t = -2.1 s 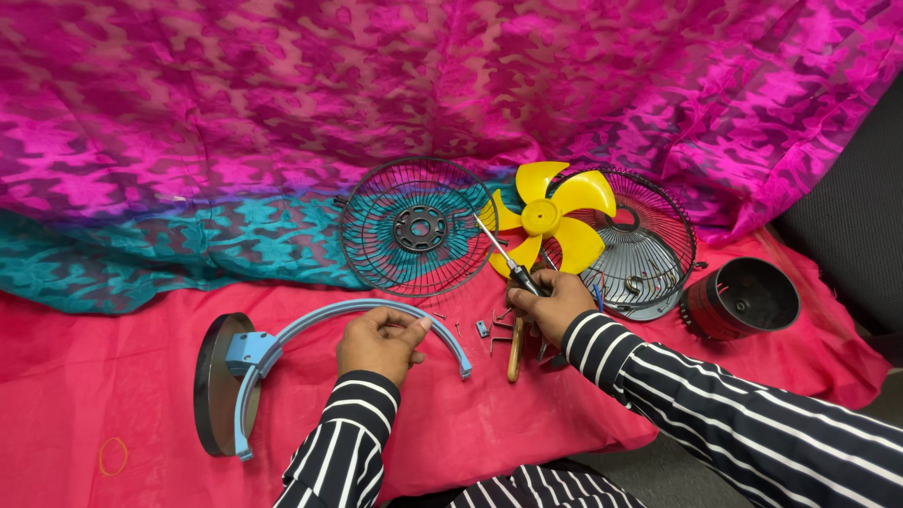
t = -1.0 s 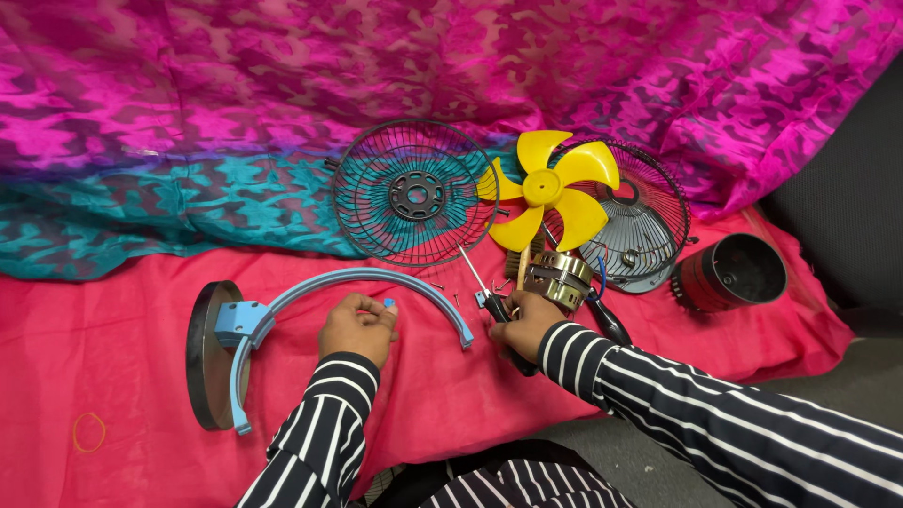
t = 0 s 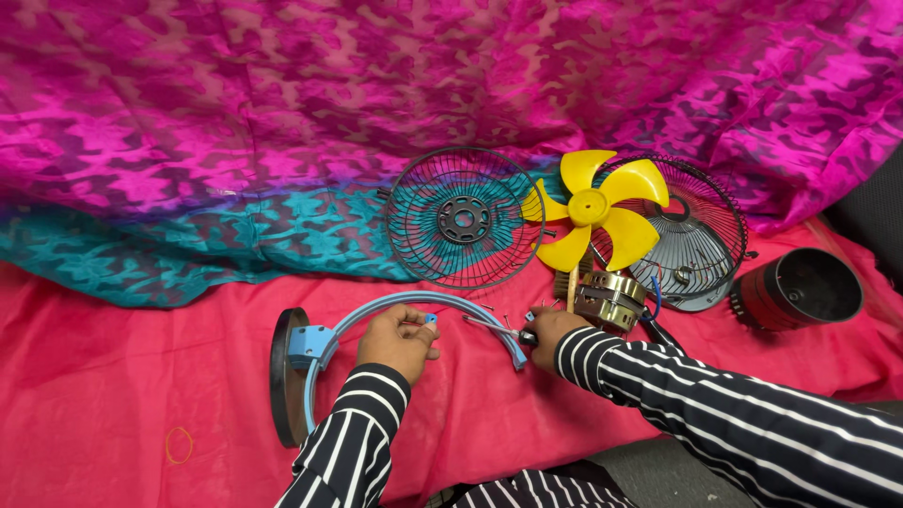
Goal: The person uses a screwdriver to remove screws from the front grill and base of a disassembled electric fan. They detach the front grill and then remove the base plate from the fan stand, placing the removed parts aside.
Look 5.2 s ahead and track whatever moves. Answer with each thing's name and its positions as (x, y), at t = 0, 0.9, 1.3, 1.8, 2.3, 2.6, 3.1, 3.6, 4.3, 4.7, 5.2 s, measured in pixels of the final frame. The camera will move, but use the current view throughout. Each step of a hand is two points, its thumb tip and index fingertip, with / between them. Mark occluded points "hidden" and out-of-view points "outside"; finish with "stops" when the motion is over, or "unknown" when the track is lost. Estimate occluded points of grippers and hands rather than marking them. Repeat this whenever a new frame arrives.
black-handled screwdriver: (519, 336) (522, 286) (516, 304) (476, 326) (568, 285) (566, 287) (554, 282) (547, 277) (518, 268) (490, 309) (508, 311)
fan stand with round black base and blue curved arm: (298, 371) (298, 371) (298, 371) (298, 371) (298, 371) (299, 374) (296, 388) (297, 422) (338, 394) (330, 376) (276, 352)
small blue plastic clip: (430, 320) (442, 332) (450, 345) (472, 348) (558, 301) (555, 302) (540, 296) (521, 296) stops
small blue plastic clip: (531, 316) (461, 329) (454, 354) (474, 354) (555, 305) (550, 306) (538, 301) hidden hidden (486, 294) (486, 294)
left hand: (430, 327)/(427, 323) (440, 306)/(455, 319) (444, 307)/(461, 330) (448, 301)/(478, 318) (408, 299)/(389, 277) (302, 319)/(271, 294) (287, 328)/(283, 314) (287, 361)/(287, 348) (301, 363)/(296, 352) (293, 361)/(270, 357) (236, 329)/(215, 346)
right hand: (534, 346)/(526, 333) (503, 317)/(493, 313) (486, 334)/(494, 334) (477, 361)/(484, 330) (556, 309)/(565, 305) (557, 310)/(565, 307) (536, 302)/(547, 305) (527, 288)/(530, 294) (504, 257)/(493, 271) (473, 316)/(471, 323) (497, 328)/(494, 321)

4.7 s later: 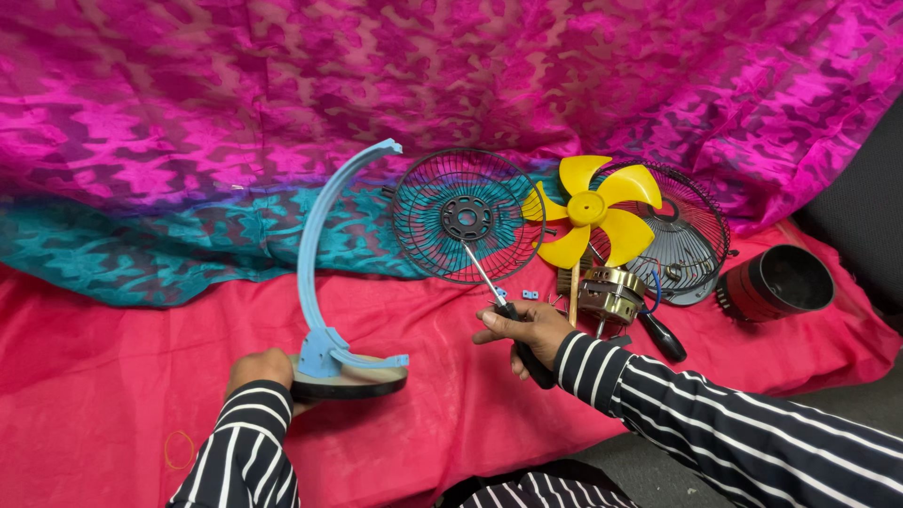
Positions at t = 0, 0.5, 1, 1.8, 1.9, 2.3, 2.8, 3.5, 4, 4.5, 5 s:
black-handled screwdriver: (505, 308) (519, 310) (529, 310) (522, 262) (506, 263) (515, 257) (509, 247) (508, 285) (523, 289) stops
fan stand with round black base and blue curved arm: (339, 378) (291, 352) (290, 352) (394, 287) (413, 277) (429, 258) (446, 245) (427, 264) (444, 267) (454, 271) (456, 272)
small metal screw: hidden hidden hidden (370, 310) (390, 301) (400, 276) hidden hidden hidden hidden hidden
left hand: (301, 363)/(275, 359) (251, 329)/(226, 348) (248, 314)/(218, 334) (343, 276)/(331, 277) (362, 263)/(345, 271) (380, 219)/(355, 224) (394, 225)/(408, 249) (389, 260)/(402, 267) (397, 267)/(405, 272) (408, 272)/(410, 275) (409, 272)/(410, 275)
right hand: (491, 314)/(485, 321) (510, 327)/(504, 320) (520, 319)/(518, 320) (508, 276)/(503, 265) (487, 285)/(491, 263) (496, 278)/(497, 257) (493, 271)/(491, 241) (530, 306)/(520, 288) (559, 296)/(542, 287) stops

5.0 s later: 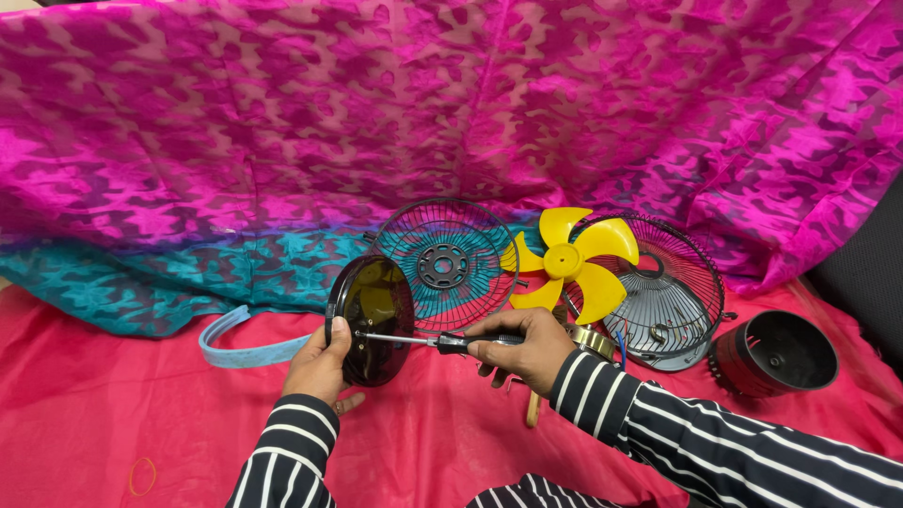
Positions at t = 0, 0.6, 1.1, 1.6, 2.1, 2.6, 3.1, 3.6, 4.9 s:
black-handled screwdriver: (444, 343) (443, 346) (443, 332) (449, 335) (446, 332) (440, 329) (440, 330) (438, 326) (430, 332)
fan stand with round black base and blue curved arm: (370, 320) (371, 331) (368, 326) (371, 330) (367, 330) (366, 336) (365, 334) (361, 327) (354, 329)
left hand: (341, 318)/(352, 320) (360, 355)/(349, 328) (360, 348)/(352, 326) (364, 352)/(354, 326) (361, 352)/(352, 328) (358, 336)/(356, 343) (357, 331)/(353, 338) (356, 331)/(354, 333) (349, 340)/(335, 336)
right hand: (475, 348)/(466, 339) (488, 345)/(464, 335) (496, 311)/(489, 310) (515, 292)/(498, 298) (510, 290)/(489, 314) (505, 306)/(495, 295) (497, 299)/(478, 294) (505, 299)/(488, 296) (499, 319)/(487, 299)

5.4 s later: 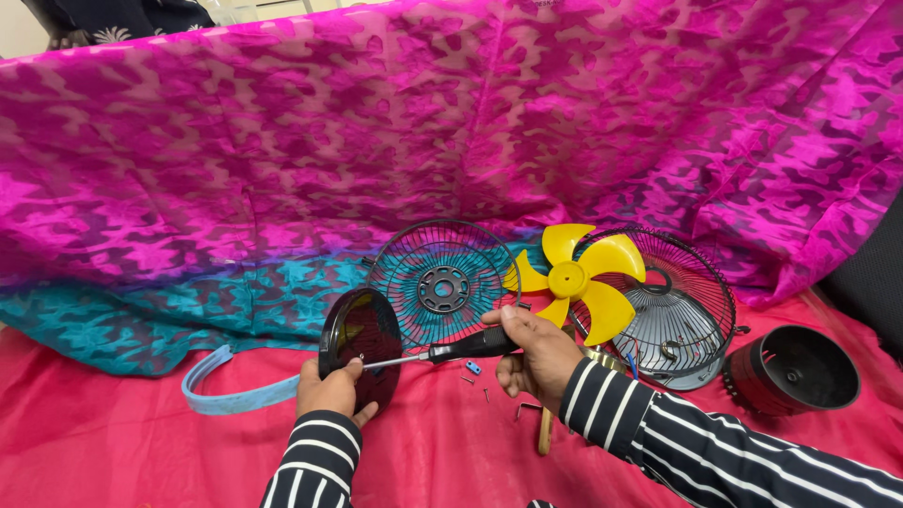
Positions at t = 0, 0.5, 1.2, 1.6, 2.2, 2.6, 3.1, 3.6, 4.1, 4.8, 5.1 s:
black-handled screwdriver: (436, 354) (435, 359) (438, 360) (436, 354) (438, 355) (437, 365) (435, 359) (438, 369) (436, 360) (435, 358) (470, 314)
right hand: (500, 319)/(485, 321) (498, 332)/(489, 324) (499, 328)/(487, 327) (505, 336)/(493, 320) (501, 325)/(485, 319) (502, 349)/(495, 326) (491, 322)/(487, 322) (489, 314)/(481, 332) (489, 319)/(481, 337) (489, 323)/(477, 325) (528, 312)/(507, 304)

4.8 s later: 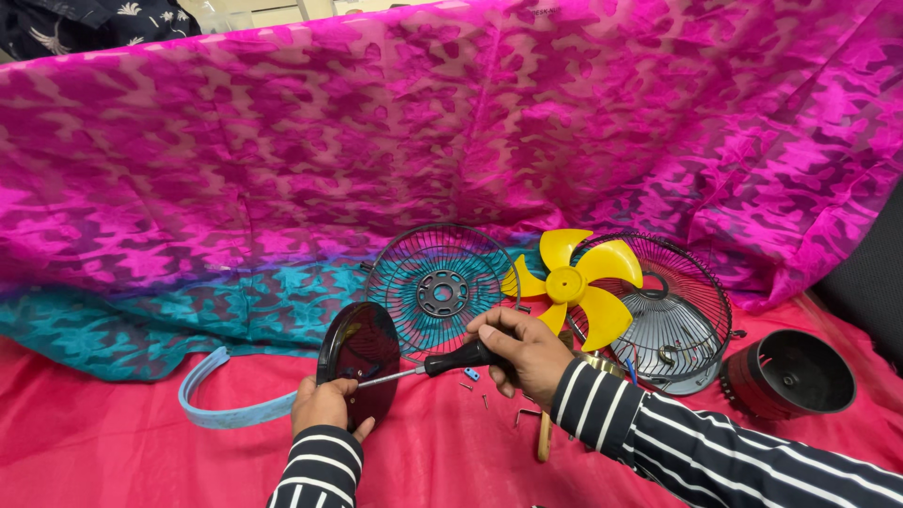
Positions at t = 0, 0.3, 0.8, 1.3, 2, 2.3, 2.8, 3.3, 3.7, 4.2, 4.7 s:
black-handled screwdriver: (432, 365) (466, 321) (471, 347) (448, 375) (417, 320) (431, 301) (449, 300) (454, 298) (456, 300) (450, 303) (515, 308)
fan stand with round black base and blue curved arm: (357, 367) (355, 364) (353, 364) (357, 361) (384, 353) (413, 340) (434, 347) (445, 353) (443, 353) (444, 348) (377, 369)
left hand: (350, 383)/(342, 377) (347, 380)/(338, 373) (350, 376)/(316, 367) (345, 382)/(310, 354) (370, 371)/(354, 344) (416, 368)/(398, 339) (437, 376)/(420, 338) (449, 381)/(437, 346) (446, 378)/(433, 345) (449, 374)/(436, 344) (373, 372)/(341, 353)
right hand: (486, 330)/(474, 332) (525, 318)/(504, 311) (499, 384)/(484, 348) (486, 408)/(465, 382) (426, 370)/(435, 364) (426, 354)/(436, 347) (445, 354)/(454, 345) (455, 359)/(458, 341) (456, 361)/(458, 346) (461, 363)/(459, 346) (508, 351)/(514, 342)

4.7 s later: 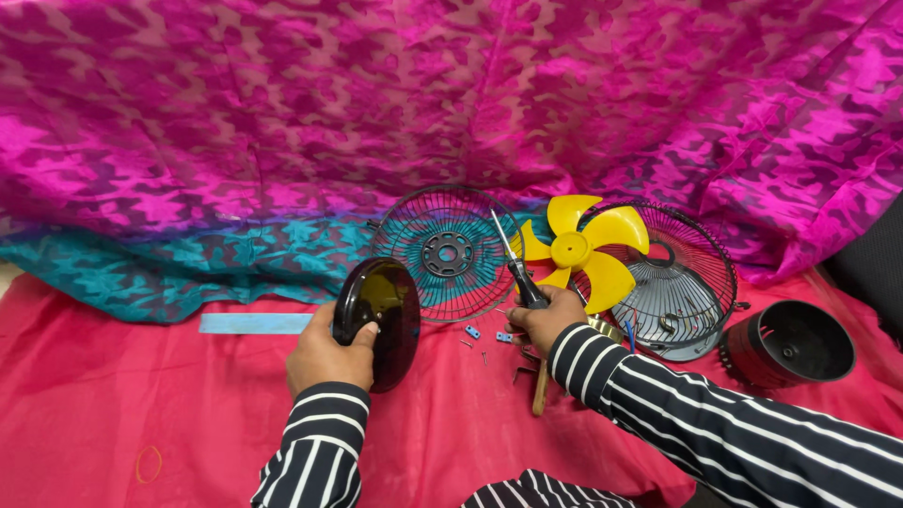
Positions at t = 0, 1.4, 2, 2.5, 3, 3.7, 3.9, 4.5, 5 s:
black-handled screwdriver: (518, 270) (445, 339) (441, 342) (441, 330) (439, 333) (437, 323) (434, 320) (436, 326) (435, 318)
fan stand with round black base and blue curved arm: (377, 323) (369, 336) stops
left hand: (373, 325)/(341, 305) (364, 350)/(342, 317) (361, 354)/(343, 318) stops
right hand: (509, 311)/(515, 303) (477, 340)/(471, 331) (476, 341)/(469, 334) (477, 313)/(482, 310) (485, 297)/(481, 299) (487, 280)/(476, 286) (482, 287)/(476, 270) (489, 300)/(481, 286) (488, 290)/(480, 276)

